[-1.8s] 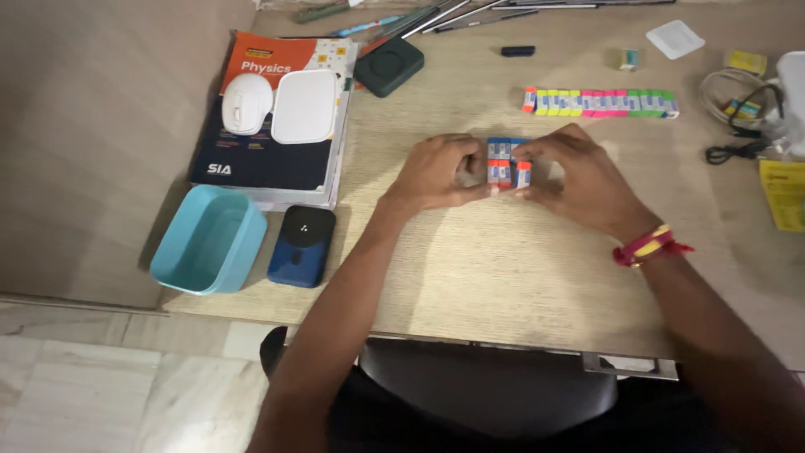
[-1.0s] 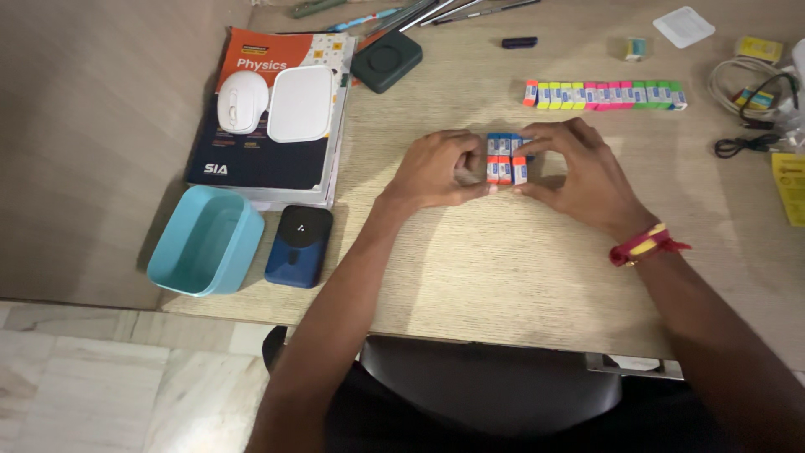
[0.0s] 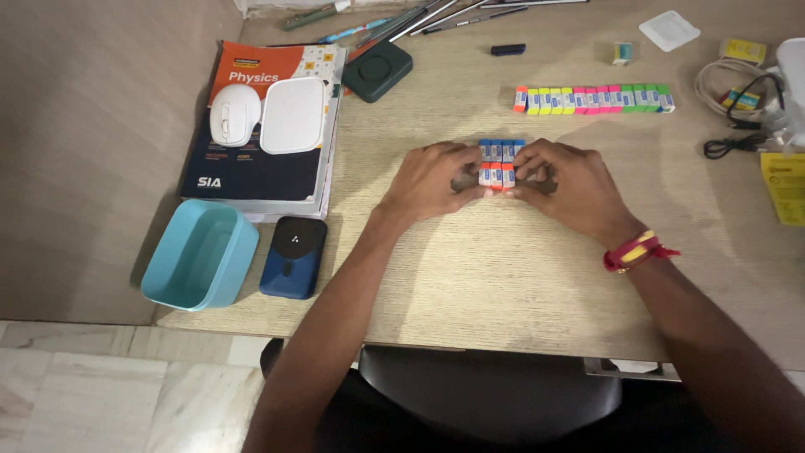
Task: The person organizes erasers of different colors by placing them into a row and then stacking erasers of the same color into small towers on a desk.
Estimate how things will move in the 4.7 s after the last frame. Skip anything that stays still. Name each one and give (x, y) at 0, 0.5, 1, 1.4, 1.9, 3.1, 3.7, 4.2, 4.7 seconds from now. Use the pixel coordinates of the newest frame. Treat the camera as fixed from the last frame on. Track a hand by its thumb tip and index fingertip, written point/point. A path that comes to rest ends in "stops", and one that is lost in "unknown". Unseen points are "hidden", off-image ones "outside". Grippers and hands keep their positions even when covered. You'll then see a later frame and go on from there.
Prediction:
orange eraser: (519, 99) (519, 99) (517, 88) (525, 107) (525, 180) (521, 175) stops
yellow eraser: (532, 101) (532, 101) (532, 101) (532, 101) (532, 101) (532, 101) (532, 101) (541, 82) (484, 215)
left hand: (484, 196)/(471, 171) (480, 155)/(469, 161) (475, 153)/(463, 166) (474, 155)/(464, 167) (473, 155)/(465, 164) (486, 195)/(466, 182) (487, 210)/(463, 187) (491, 217)/(457, 189) (474, 232)/(455, 193)
right hand: (513, 195)/(520, 166) (538, 152)/(545, 125) (516, 101)/(521, 76) (523, 126)/(535, 87) (527, 203)/(527, 161) (524, 196)/(534, 172) (543, 118)/(547, 84) (538, 107)/(564, 73) (487, 239)/(498, 215)

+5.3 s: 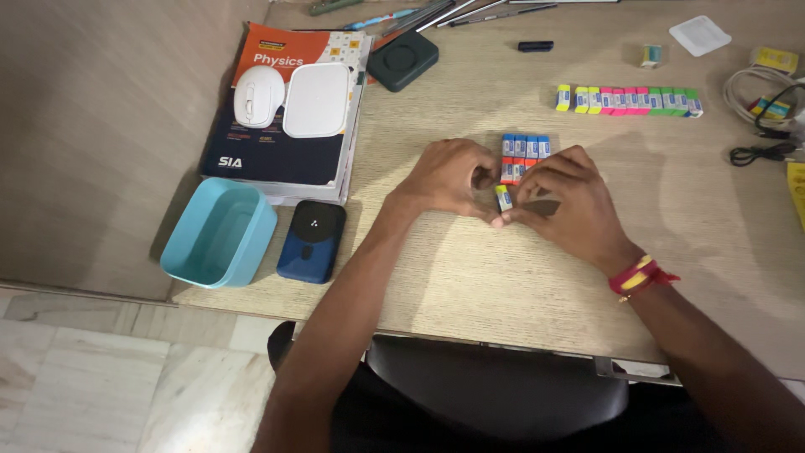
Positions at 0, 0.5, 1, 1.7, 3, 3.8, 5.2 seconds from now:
yellow eraser: (563, 97) (563, 97) (563, 97) (563, 97) (525, 207) (521, 195) (514, 198)
yellow eraser: (581, 99) (581, 99) (581, 99) (581, 99) (581, 99) (581, 99) (584, 149)
left hand: (497, 230)/(473, 191) (497, 225)/(485, 191) (496, 227)/(488, 188) (493, 228)/(483, 188) (514, 193)/(476, 185) (509, 222)/(475, 202) (571, 175)/(581, 127)
right hand: (507, 220)/(525, 201) (505, 220)/(521, 200) (507, 219)/(521, 202) (541, 170)/(549, 155) (528, 230)/(537, 200) (526, 219)/(535, 196) (613, 152)/(624, 157)

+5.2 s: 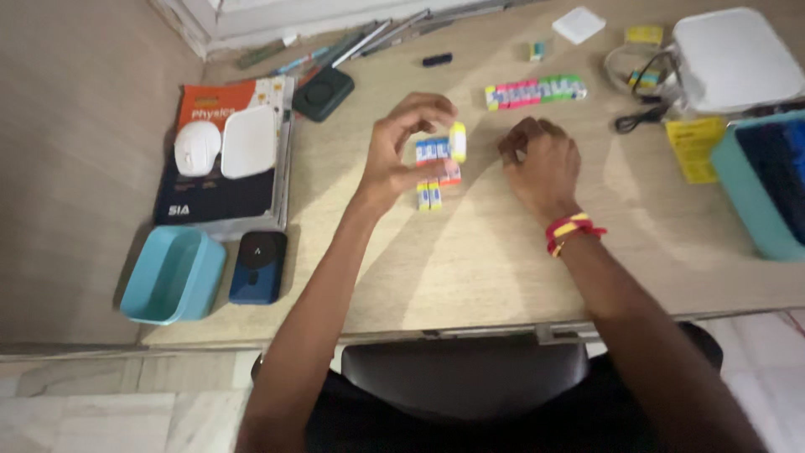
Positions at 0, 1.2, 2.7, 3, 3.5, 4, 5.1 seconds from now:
yellow eraser: (458, 142) (440, 198) stops
yellow eraser: (492, 98) (492, 98) (492, 98) (490, 88) (471, 132) (457, 201) (444, 199)
left hand: (456, 166)/(453, 124) (444, 226)/(432, 179) (488, 116)/(479, 76) (488, 100)/(483, 69) (478, 150)/(462, 115) (430, 214)/(410, 171) (435, 193)/(396, 203)
right hand: (506, 138)/(516, 141) (482, 160)/(483, 158) (523, 112)/(528, 121) (522, 107)/(530, 112) (494, 128)/(495, 107) (458, 200)/(461, 188) (464, 190)/(467, 172)

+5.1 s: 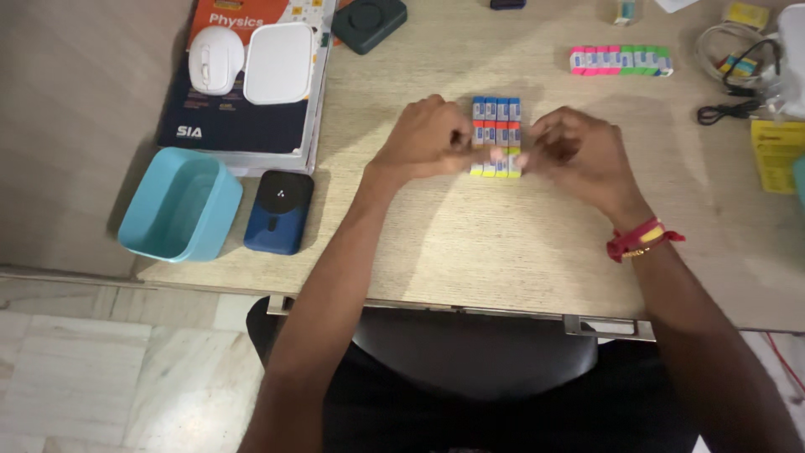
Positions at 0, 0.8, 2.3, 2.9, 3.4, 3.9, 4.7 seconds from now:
pink eraser: (577, 60) (517, 106) (470, 193) stops
pink eraser: (590, 60) (590, 60) (590, 60) (590, 60) (590, 60) (586, 35) (509, 118)
left hand: (493, 157)/(446, 161) (512, 133)/(508, 73) (462, 207)/(465, 185) (467, 203)/(469, 181) (460, 197)/(455, 173) (444, 175)/(442, 173) (505, 153)/(510, 86)
right hand: (525, 158)/(532, 138) (521, 122)/(551, 64) (540, 135)/(540, 121) (535, 135)/(540, 122) (562, 108)/(561, 93) (577, 59)/(597, 15) (507, 136)/(550, 85)

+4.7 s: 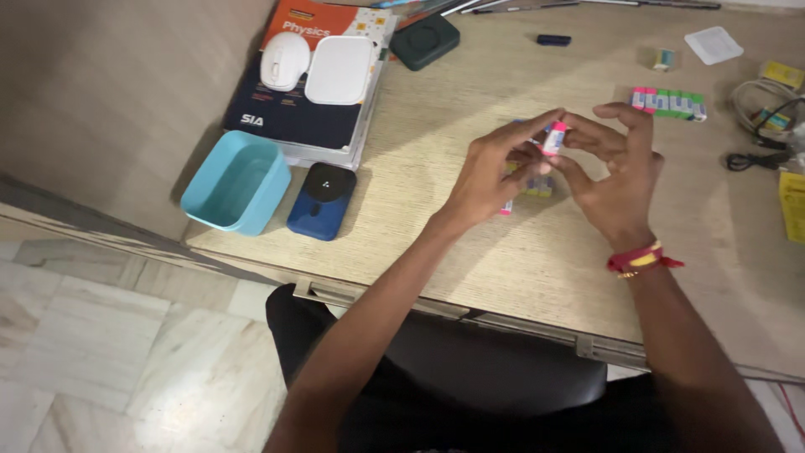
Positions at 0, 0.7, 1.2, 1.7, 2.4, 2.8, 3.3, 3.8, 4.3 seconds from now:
pink eraser: (555, 138) (547, 219) (526, 239) (522, 214) (525, 202) stops
pink eraser: (638, 98) (638, 98) (638, 98) (638, 98) (638, 98) (638, 98) (638, 98) (663, 83) (569, 132)
left hand: (546, 171)/(561, 108) (544, 246)/(547, 202) (517, 257)/(523, 226) (517, 231)/(517, 226) (515, 218)/(516, 212) (513, 217)/(514, 211) (523, 203)/(522, 195) (527, 194)/(523, 165) (574, 157)/(568, 106)
right hand: (550, 155)/(599, 112) (658, 113)/(680, 101) (651, 112)/(655, 102) (654, 118)/(650, 103) (648, 115)/(643, 103) (649, 113)/(645, 102) (643, 125)/(659, 70) (683, 100)/(653, 80) (563, 148)/(593, 119)

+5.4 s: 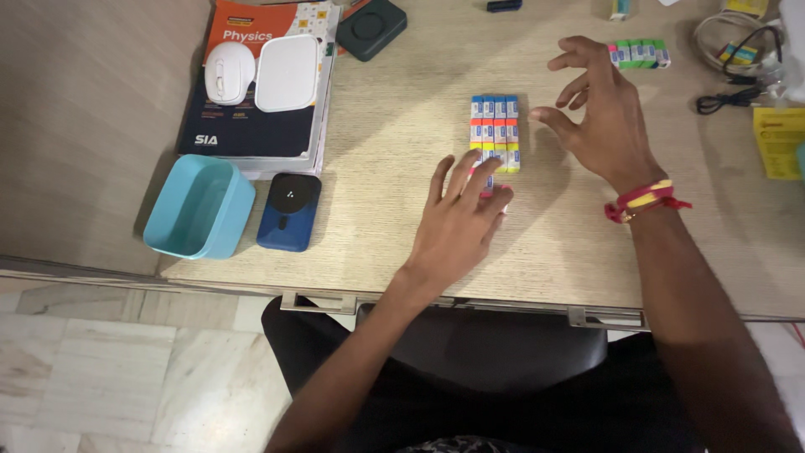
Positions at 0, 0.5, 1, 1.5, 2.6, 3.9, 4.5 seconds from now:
pink eraser: (502, 205) (501, 187) stops
pink eraser: (613, 54) (613, 54) (613, 54) (613, 54) (502, 138) (514, 198) (514, 188)
left hand: (502, 216)/(503, 197) (501, 205)/(499, 180) (502, 200)/(502, 176) (505, 155)/(494, 146) (509, 158)/(496, 109) (504, 217)/(506, 176) (513, 207)/(511, 185)
right hand: (531, 117)/(567, 42) (535, 119)/(563, 49) (553, 104)/(583, 57) (612, 89)/(612, 34) (512, 154)/(507, 73) (630, 56)/(602, 43) (630, 56)/(602, 45)

